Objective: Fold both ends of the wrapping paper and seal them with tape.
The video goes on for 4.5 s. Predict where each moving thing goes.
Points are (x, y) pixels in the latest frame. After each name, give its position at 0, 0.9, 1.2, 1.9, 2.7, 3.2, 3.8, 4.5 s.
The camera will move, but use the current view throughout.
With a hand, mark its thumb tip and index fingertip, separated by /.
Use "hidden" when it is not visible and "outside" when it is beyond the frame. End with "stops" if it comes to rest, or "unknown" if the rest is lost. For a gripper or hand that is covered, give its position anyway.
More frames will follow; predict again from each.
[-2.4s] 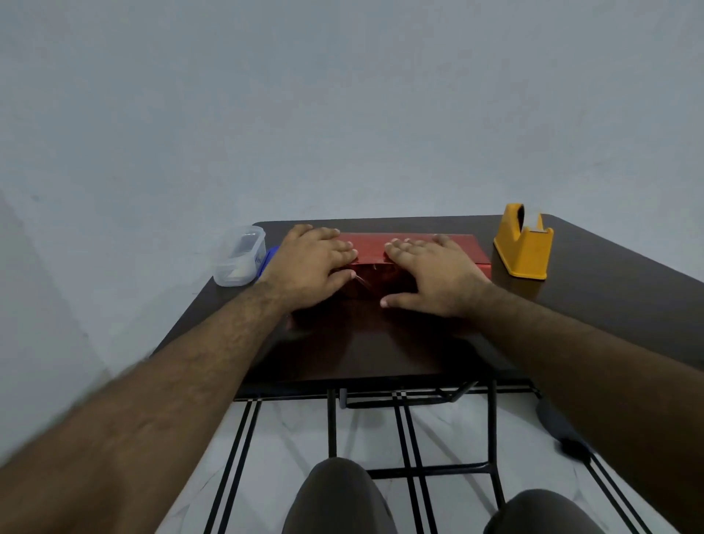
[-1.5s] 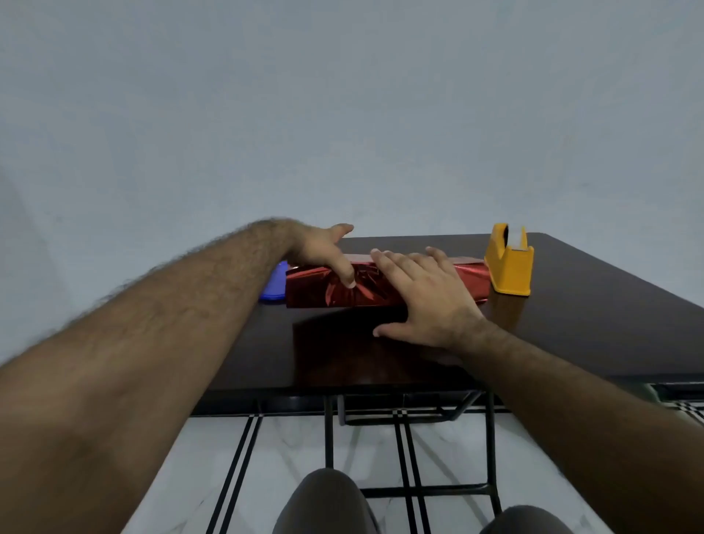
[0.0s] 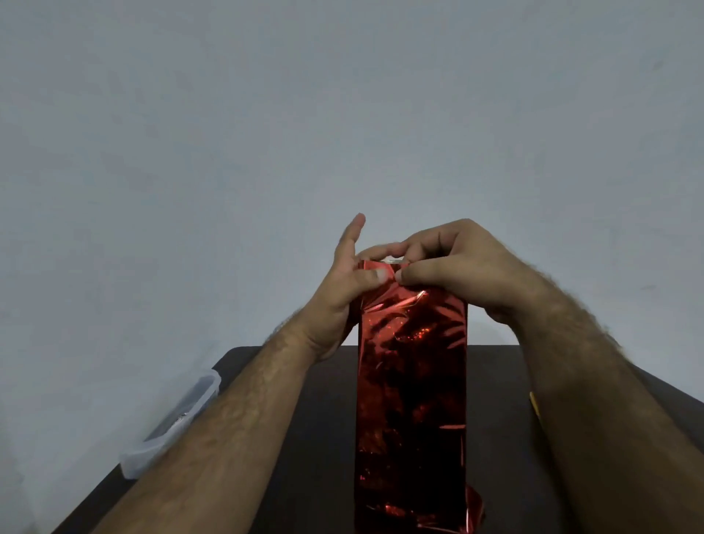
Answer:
box wrapped in red foil paper: (411, 407) (407, 411) (406, 412) (401, 418) (407, 411) (417, 423) stops
left hand: (388, 274)/(363, 219) (374, 299)/(378, 305) (377, 305)/(378, 311) (386, 322)/(391, 313) (407, 338)/(391, 315) (422, 349)/(393, 329) stops
right hand: (407, 282)/(416, 286) (397, 307)/(401, 293) (395, 327)/(385, 298) (406, 350)/(404, 337) (463, 234)/(445, 245) (594, 378)/(605, 398) (605, 426)/(626, 423) (618, 427)/(630, 424)

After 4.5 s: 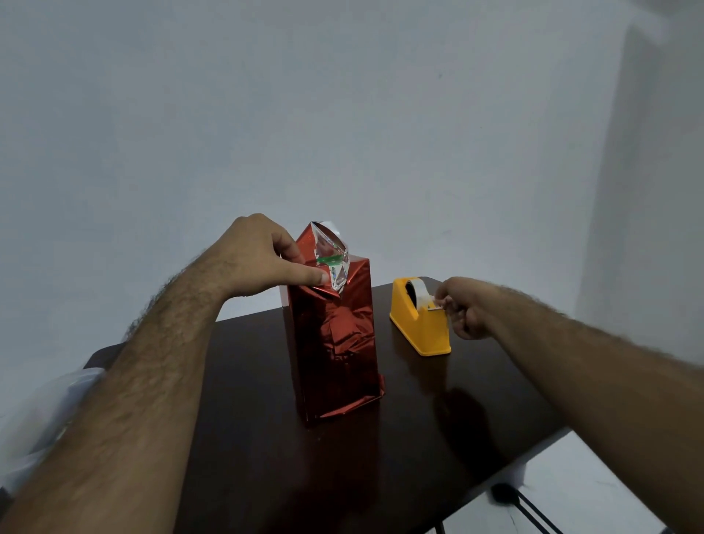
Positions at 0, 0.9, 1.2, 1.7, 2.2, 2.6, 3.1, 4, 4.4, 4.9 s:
piece of clear tape: hidden (432, 308) (436, 325) (411, 285) (313, 253) (312, 262) hidden hidden hidden hidden
right hand: (440, 308)/(445, 303) (436, 312)/(440, 322) (437, 322)/(442, 327) (411, 278)/(409, 285) (313, 246)/(316, 249) (309, 259)/(319, 258) (322, 258)/(333, 255) (315, 265)/(325, 263) (309, 269)/(326, 259) (306, 267)/(320, 257)

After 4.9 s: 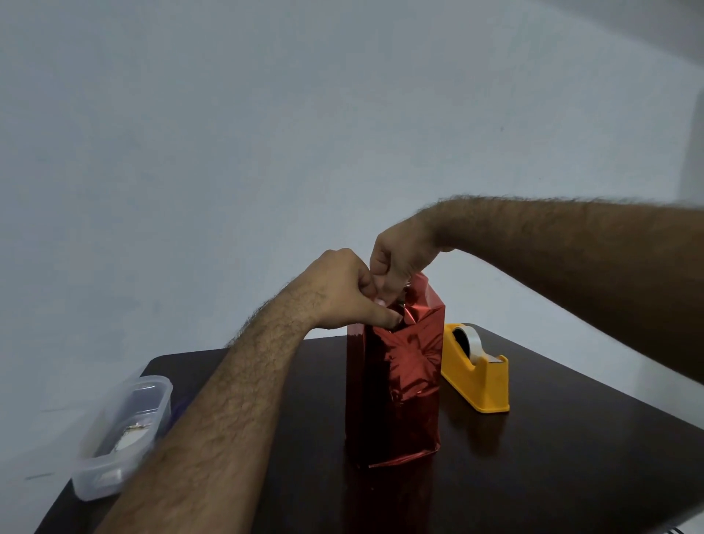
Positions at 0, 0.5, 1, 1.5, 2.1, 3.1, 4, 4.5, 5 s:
box wrapped in red foil paper: (394, 380) (394, 379) (397, 378) (405, 373) (397, 377) (400, 376) (401, 373) (403, 374) (409, 374)
left hand: (397, 318)/(365, 310) (402, 322)/(373, 315) (403, 299)/(374, 306) (433, 310)/(421, 298) (379, 255)/(345, 247) (388, 278)/(372, 241) (376, 278)/(374, 279) (381, 293)/(383, 291) (399, 287)/(400, 283)
right hand: (378, 305)/(390, 296) (387, 305)/(407, 284) (410, 225)/(407, 229) (445, 274)/(427, 277) (425, 257)/(405, 281) (413, 257)/(413, 241) (418, 298)/(400, 296) (415, 296)/(401, 288) (410, 309)/(398, 294)

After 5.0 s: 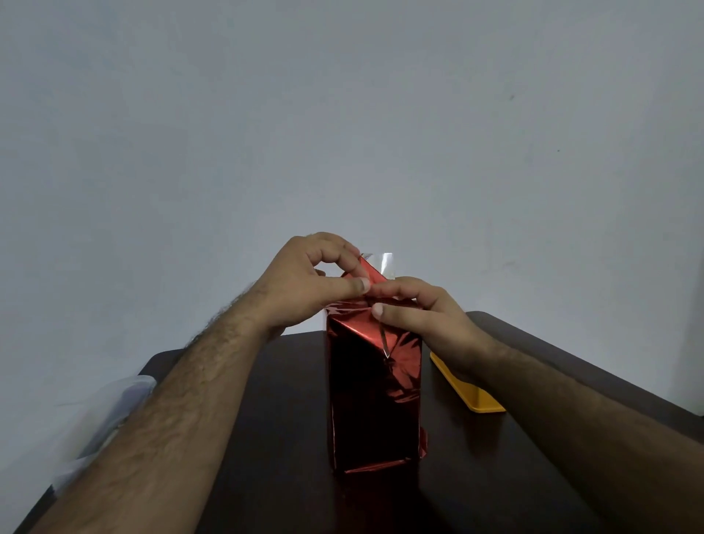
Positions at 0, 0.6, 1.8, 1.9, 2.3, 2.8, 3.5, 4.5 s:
piece of clear tape: hidden hidden hidden hidden (493, 360) (490, 360) (493, 381) (374, 298)
left hand: (366, 286)/(366, 281) (388, 315)/(384, 283) (390, 317)/(383, 295) (388, 317)/(382, 295) (388, 317)/(380, 295) (385, 316)/(380, 297) (386, 318)/(381, 299) (390, 320)/(379, 309)
right hand: (377, 309)/(369, 292) (375, 335)/(378, 281) (487, 358)/(493, 350) (490, 351)/(501, 340) (495, 378)/(497, 374) (487, 368)/(498, 378) (491, 382)/(492, 391) (369, 294)/(372, 297)

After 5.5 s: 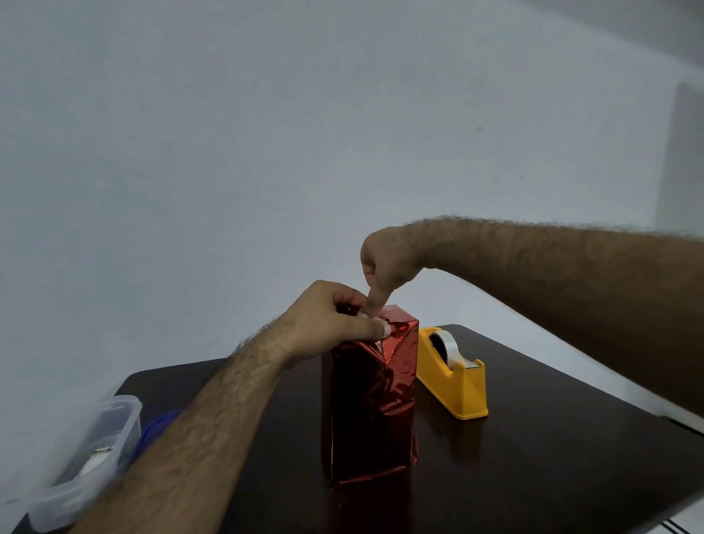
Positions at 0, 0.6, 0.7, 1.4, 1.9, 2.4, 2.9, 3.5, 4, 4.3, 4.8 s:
box wrapped in red foil paper: (370, 396) (369, 396) (368, 393) (369, 388) (369, 382) (364, 380) (341, 375) (381, 368) (380, 373) (382, 365) (380, 367)
left hand: (388, 327)/(379, 319) (385, 324)/(375, 305) (381, 314)/(375, 302) (325, 291)/(332, 293) (337, 304)/(326, 279) (333, 235)/(323, 264) (365, 317)/(355, 312) (351, 307)/(349, 296) (348, 288)/(346, 298) (357, 281)/(344, 283) (368, 297)/(355, 292)
right hand: (357, 315)/(376, 287) (395, 286)/(397, 288) (387, 299)/(380, 299) (378, 273)/(369, 283) (371, 301)/(364, 270) (368, 294)/(362, 269) (353, 248)/(353, 256) (367, 303)/(372, 295) (364, 282)/(364, 282) (363, 279)/(367, 281) (359, 274)/(363, 280)

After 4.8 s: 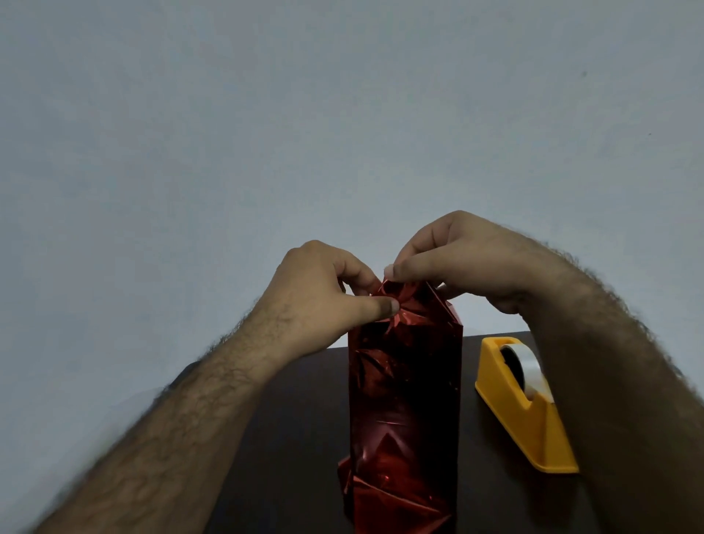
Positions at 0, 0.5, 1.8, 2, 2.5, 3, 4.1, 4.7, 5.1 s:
left hand: (398, 305)/(380, 297) (378, 302)/(379, 311) (381, 291)/(378, 296) (378, 289)/(378, 296) (377, 288)/(372, 274) (387, 291)/(371, 266) (386, 300)/(411, 302) (413, 322)/(431, 303) (426, 340)/(428, 302)
right hand: (384, 274)/(393, 281) (384, 287)/(387, 273) (393, 271)/(395, 275) (393, 242)/(410, 239) (405, 292)/(405, 256) (397, 274)/(397, 274) (411, 320)/(404, 289) (425, 289)/(423, 299) (557, 370)/(578, 378)

